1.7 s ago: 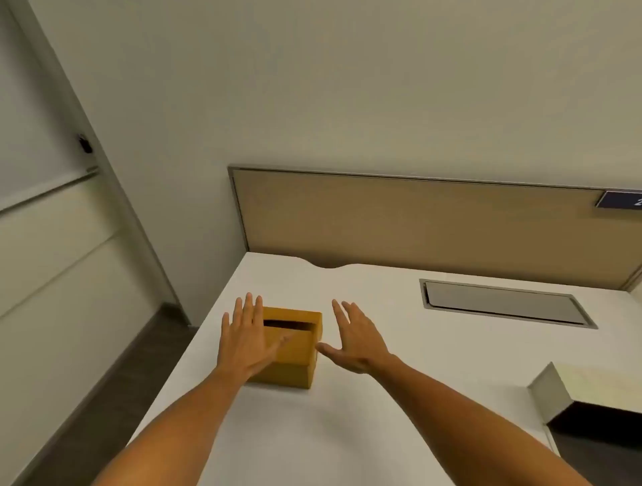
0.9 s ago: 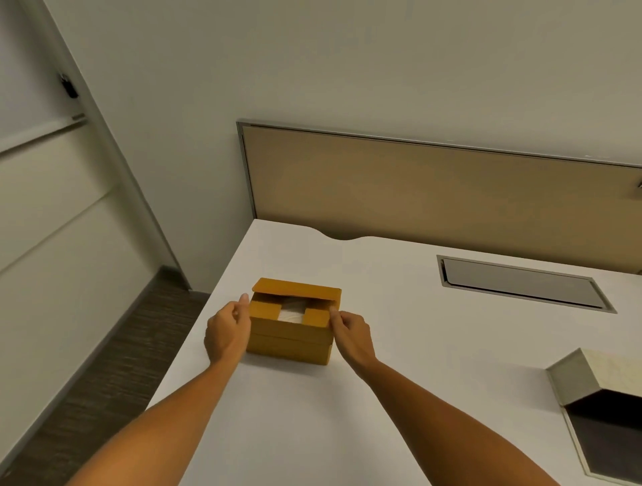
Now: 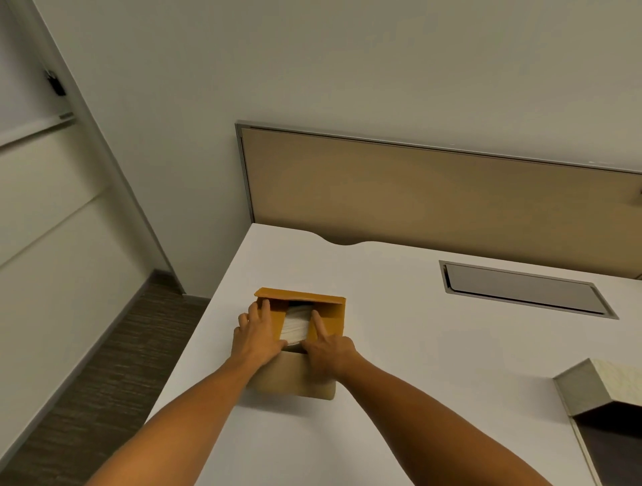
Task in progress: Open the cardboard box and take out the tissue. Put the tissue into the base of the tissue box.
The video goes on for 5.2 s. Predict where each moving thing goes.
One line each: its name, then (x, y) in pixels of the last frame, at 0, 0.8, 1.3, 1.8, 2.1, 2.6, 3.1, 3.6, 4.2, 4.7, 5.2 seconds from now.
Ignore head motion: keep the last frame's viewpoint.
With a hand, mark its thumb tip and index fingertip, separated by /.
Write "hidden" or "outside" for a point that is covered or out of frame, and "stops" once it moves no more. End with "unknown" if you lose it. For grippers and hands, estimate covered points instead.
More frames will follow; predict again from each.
yellow cardboard box: (296, 341) (300, 333) (301, 334) (302, 330) (301, 332) (302, 334) (298, 321) stops
stack of white tissues: (296, 325) (296, 325) (296, 325) (296, 325) (296, 325) (301, 325) (301, 326) (301, 320) (300, 298) (355, 326) (443, 452)
left hand: (290, 339)/(267, 302) (235, 306)/(231, 316) (236, 328)/(233, 312) (295, 335)/(283, 290) (294, 344)/(271, 291) (290, 349)/(285, 314) (279, 350)/(286, 310) (276, 345)/(278, 315) (270, 315)/(269, 279) (313, 332)/(309, 301) (409, 449)/(381, 406)
right hand: (310, 364)/(299, 343) (365, 330)/(365, 328) (358, 345)/(367, 341) (325, 338)/(322, 291) (318, 347)/(321, 287) (315, 343)/(308, 297) (334, 336)/(327, 306) (335, 324)/(329, 301) (331, 316)/(336, 289) (393, 328)/(392, 303) (462, 459)/(456, 422)

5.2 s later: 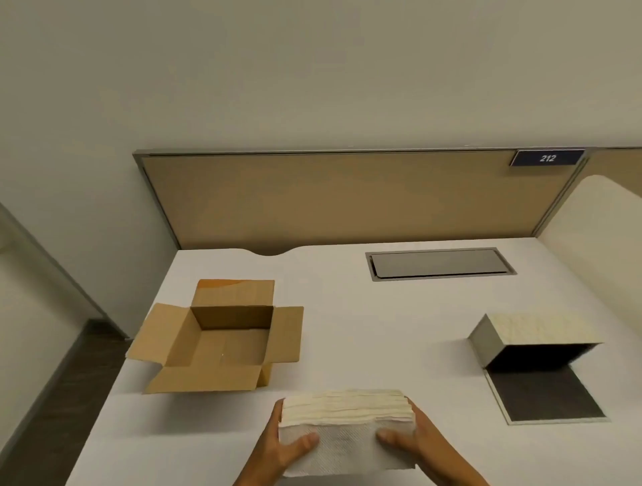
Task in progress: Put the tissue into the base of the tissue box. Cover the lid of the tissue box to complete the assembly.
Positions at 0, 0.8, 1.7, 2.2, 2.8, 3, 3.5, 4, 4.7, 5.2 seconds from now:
stack of white tissues: (347, 431) (473, 457) (540, 400) (579, 389) (576, 381) (573, 382) (565, 372) (563, 372) (585, 378) (585, 378)
cream patterned tissue box with hinged lid: (537, 356) (537, 356) (537, 356) (537, 356) (537, 356) (537, 356) (537, 356) (537, 356) (521, 337) (534, 356)
left hand: (320, 436)/(302, 403) (432, 430)/(429, 452) (493, 381)/(481, 391) (522, 378)/(512, 383) (515, 372)/(505, 377) (512, 372)/(499, 378) (499, 359)/(486, 368) (496, 359)/(478, 368) (499, 326)/(480, 311) (511, 335)/(501, 332)
right hand: (373, 432)/(372, 399) (489, 445)/(484, 447) (553, 388)/(552, 393) (585, 381)/(580, 382) (582, 372)/(579, 375) (579, 372)/(578, 376) (575, 363)/(578, 363) (573, 362)/(576, 364) (590, 327)/(586, 314) (604, 358)/(598, 338)

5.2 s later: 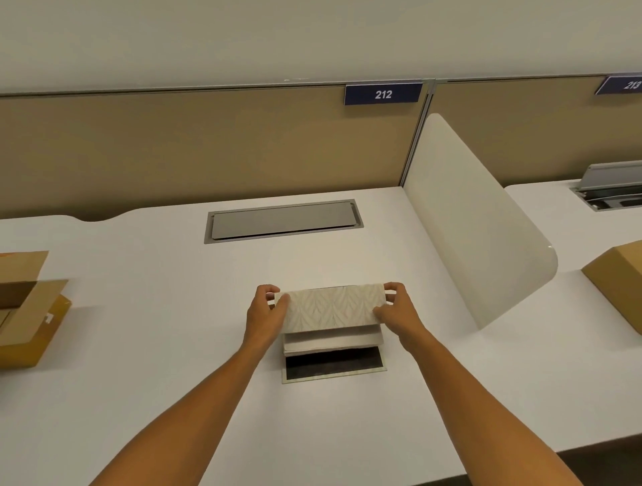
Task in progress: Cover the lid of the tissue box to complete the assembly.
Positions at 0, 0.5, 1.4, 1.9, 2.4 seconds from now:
cream patterned tissue box with hinged lid: (332, 312) (332, 326) (333, 341) stops
left hand: (285, 294)/(278, 292) (287, 323)/(283, 320) (290, 351)/(285, 327) (289, 354)/(280, 320) (290, 350)/(275, 314)
right hand: (379, 310)/(381, 290) (373, 310)/(378, 316) (372, 338)/(383, 331) (373, 339)/(380, 327) (349, 334)/(381, 306)

